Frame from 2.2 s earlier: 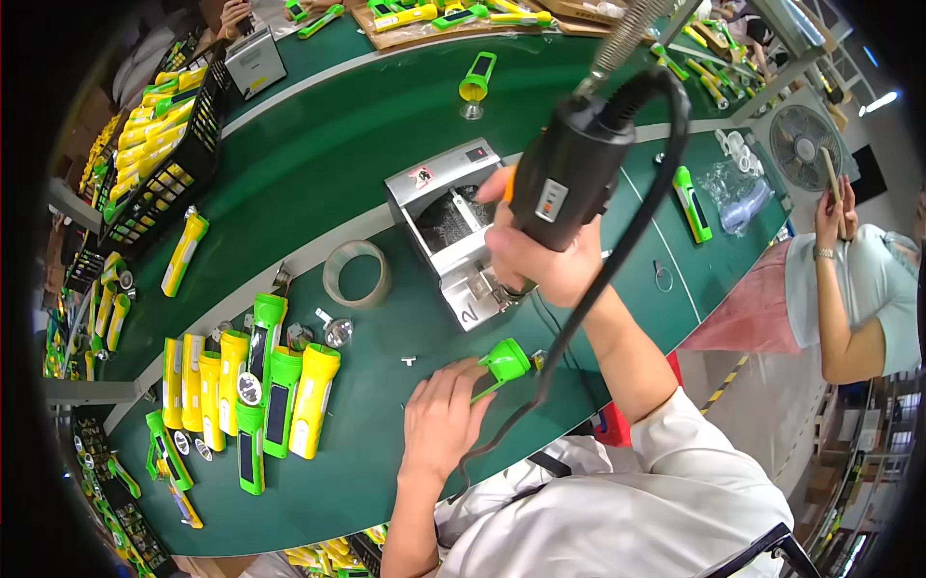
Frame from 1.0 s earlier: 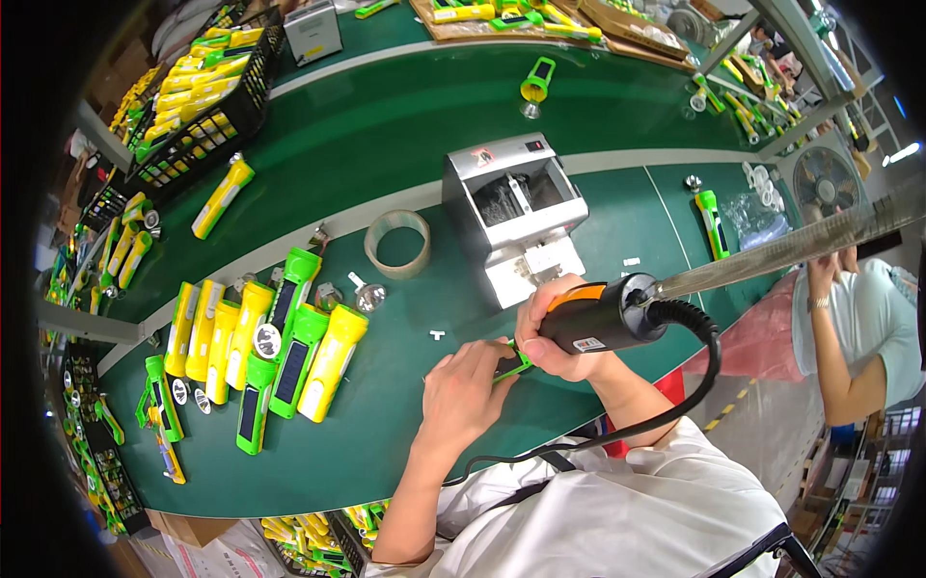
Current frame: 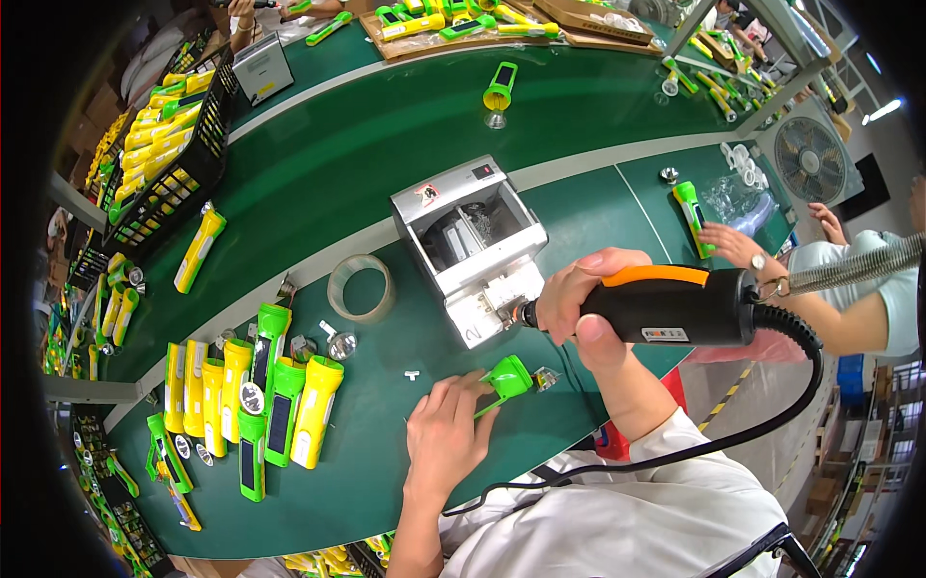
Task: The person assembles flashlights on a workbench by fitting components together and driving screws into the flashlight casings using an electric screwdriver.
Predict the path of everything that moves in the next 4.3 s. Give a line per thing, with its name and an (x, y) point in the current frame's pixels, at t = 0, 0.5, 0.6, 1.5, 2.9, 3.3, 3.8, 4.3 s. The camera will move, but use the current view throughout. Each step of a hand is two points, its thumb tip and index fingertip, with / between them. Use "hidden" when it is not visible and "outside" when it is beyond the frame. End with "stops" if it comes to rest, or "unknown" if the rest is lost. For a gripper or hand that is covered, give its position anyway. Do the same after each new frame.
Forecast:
black and orange electric screwdriver: (658, 305) (590, 209) (592, 219) (592, 368) (612, 374) (619, 391) (593, 410) (592, 403)
right hand: (581, 330)/(590, 252) (506, 261)/(504, 219) (507, 267)/(508, 225) (507, 405)/(505, 357) (526, 430)/(525, 378) (541, 434)/(535, 382) (514, 430)/(519, 408) (510, 418)/(527, 396)

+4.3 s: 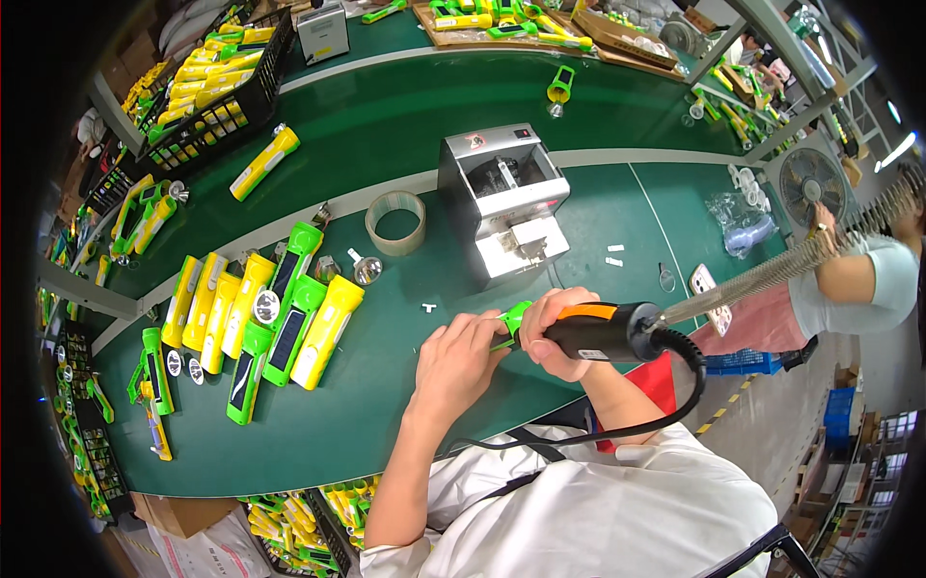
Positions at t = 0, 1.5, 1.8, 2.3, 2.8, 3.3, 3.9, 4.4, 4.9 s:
black and orange electric screwdriver: (600, 332) (559, 460) (540, 480) (588, 384) hidden hidden hidden (637, 329) (595, 331)
green and yellow flashlight: (498, 332) (509, 226) (485, 218) (512, 68) (527, 86) stops
green and yellow flashlight: (560, 84) (560, 84) (560, 84) (560, 84) (564, 98) (619, 121) (626, 139) (608, 110) (608, 110)
left hand: (502, 352)/(498, 328) (519, 249)/(498, 197) (507, 219)/(465, 177) (523, 79)/(513, 48) (581, 103)/(566, 79) (605, 115)/(644, 102) (611, 143)/(637, 122) (557, 107)/(551, 95) (450, 87)/(439, 87)
right hand: (523, 343)/(541, 320) (557, 470)/(550, 415) (538, 490)/(531, 441) (580, 424)/(583, 355) (641, 268)/(614, 245) (679, 311)/(646, 288) (653, 343)/(620, 305) (625, 357)/(643, 281) (583, 363)/(598, 272)

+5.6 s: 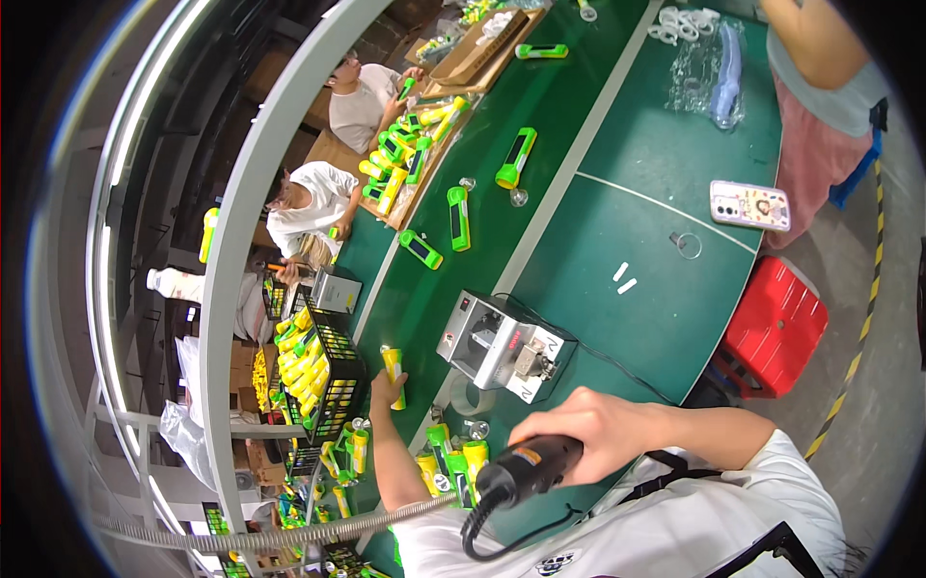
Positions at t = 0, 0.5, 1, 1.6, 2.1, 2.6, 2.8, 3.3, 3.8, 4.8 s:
black and orange electric screwdriver: (530, 468) (602, 319) (609, 276) (542, 345) (532, 345) (499, 301) (508, 304) (522, 393) (523, 413) (554, 421)
green and yellow flashlight: (394, 377) (494, 430) (605, 414) (643, 392) (630, 398) (613, 387) (611, 388) (628, 391) (620, 401) (612, 401)
left hand: (407, 374)/(389, 373) (503, 463)/(476, 445) (594, 445)/(567, 425) (603, 432)/(585, 414) (584, 447)/(557, 427) (564, 436)/(549, 425) (570, 440)/(548, 427) (588, 430)/(543, 409) (589, 430)/(537, 409) (591, 426)/(533, 404)
right hand: (547, 477)/(515, 444) (574, 377)/(564, 341) (578, 318)/(560, 269) (528, 371)/(512, 327) (517, 374)/(498, 348) (493, 351)/(481, 329) (501, 354)/(487, 331) (512, 430)/(499, 389) (517, 443)/(500, 411) (543, 444)/(520, 434)

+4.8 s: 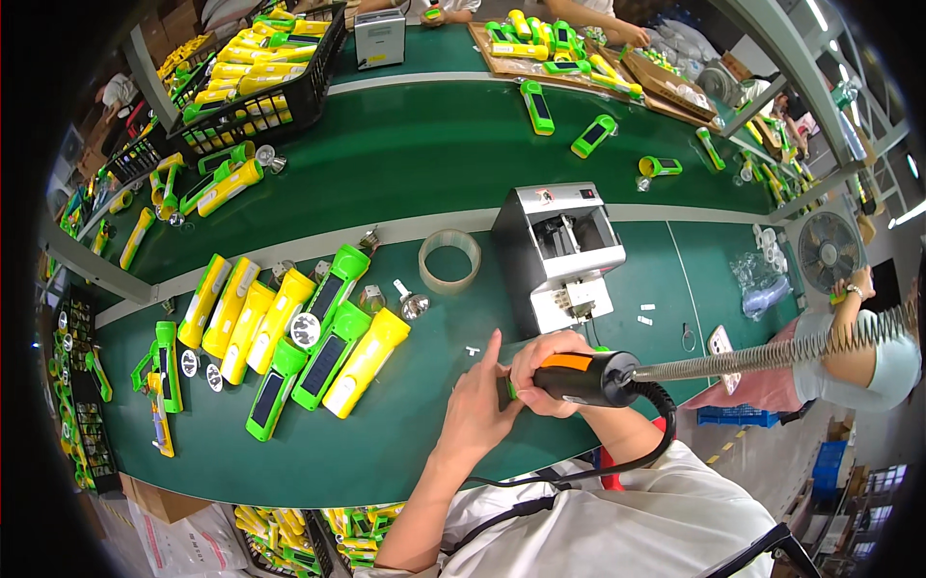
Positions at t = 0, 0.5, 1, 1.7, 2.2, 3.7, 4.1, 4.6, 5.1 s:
black and orange electric screwdriver: (582, 377) (693, 364) (705, 313) (686, 288) (641, 360) (561, 374) (634, 377) (728, 326) (699, 291)
green and yellow flashlight: (512, 386) (551, 379) (557, 374) (561, 371) (529, 379) (580, 362) (529, 373) (561, 372) (546, 372)
left hand: (520, 400)/(494, 333) (518, 404)/(499, 341) (512, 404)/(505, 353) (517, 397)/(509, 351) (518, 398)/(515, 363) (510, 392)/(512, 357) (517, 393)/(516, 358) (534, 403)/(539, 368) (534, 396)/(541, 367)
right hand: (515, 392)/(525, 363) (633, 388)/(661, 327) (659, 316)/(674, 269) (614, 308)/(628, 263) (566, 384)/(575, 333) (511, 399)/(518, 380) (561, 402)/(571, 354) (679, 337)/(699, 282) (621, 294)/(640, 248)

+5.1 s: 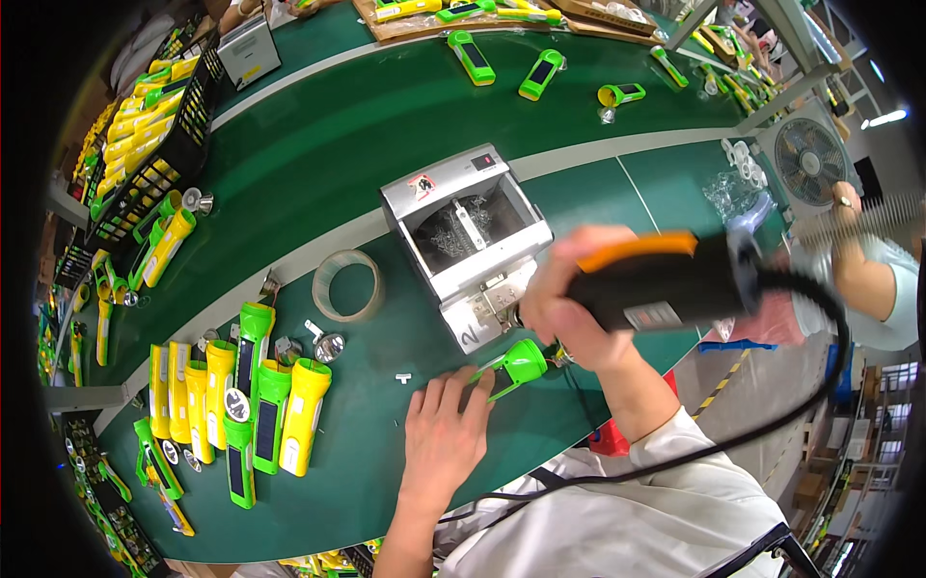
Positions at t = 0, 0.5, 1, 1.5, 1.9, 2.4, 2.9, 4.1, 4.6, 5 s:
black and orange electric screwdriver: (658, 283) (661, 312) (625, 334) (605, 357) (610, 371) (676, 315) (595, 209) (618, 372) (602, 375) (714, 403)
green and yellow flashlight: (495, 379) (498, 379) (500, 378) (496, 379) (493, 379) (495, 378) (496, 378) (492, 377) (490, 379) (469, 384)
left hand: (488, 407)/(487, 376) (497, 398)/(490, 376) (498, 397)/(493, 379) (498, 396)/(491, 379) (501, 394)/(495, 376) (500, 396)/(494, 374) (498, 398)/(493, 374) (496, 393)/(494, 377) (485, 398)/(476, 359) (460, 416)/(440, 371)
right hand: (539, 307)/(555, 233) (554, 353)/(557, 284) (524, 366)/(524, 313) (514, 378)/(524, 350) (522, 387)/(526, 357) (575, 340)/(599, 257) (490, 281)/(499, 229) (527, 395)/(548, 361) (522, 403)/(537, 373) (614, 443)/(633, 385)

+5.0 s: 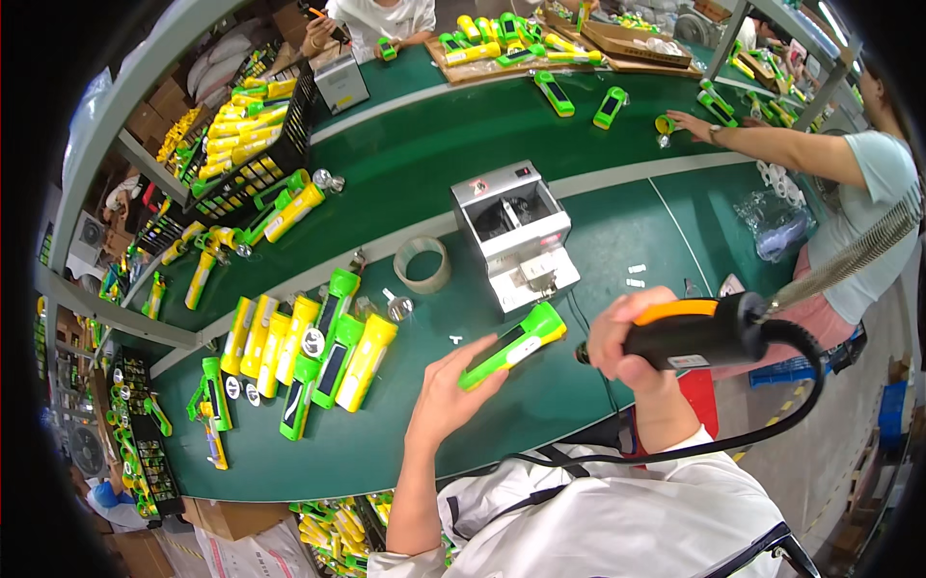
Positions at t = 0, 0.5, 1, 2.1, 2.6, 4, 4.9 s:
black and orange electric screwdriver: (687, 334) (694, 323) (711, 318) (544, 375) (536, 395) (680, 342) (716, 317)
green and yellow flashlight: (511, 347) (477, 210) (506, 302) (514, 361) (514, 361) (518, 358) (503, 145)
left hand: (500, 374)/(489, 332) (463, 258)/(461, 203) (489, 342)/(489, 285) (485, 402)/(468, 361) (485, 404)/(466, 362) (500, 390)/(500, 355) (485, 167)/(491, 143)
right hand: (605, 365)/(612, 309) (632, 354)/(640, 305) (657, 361)/(658, 301) (495, 415)/(486, 363) (484, 428)/(476, 382) (633, 375)/(640, 309) (659, 338)/(665, 288)

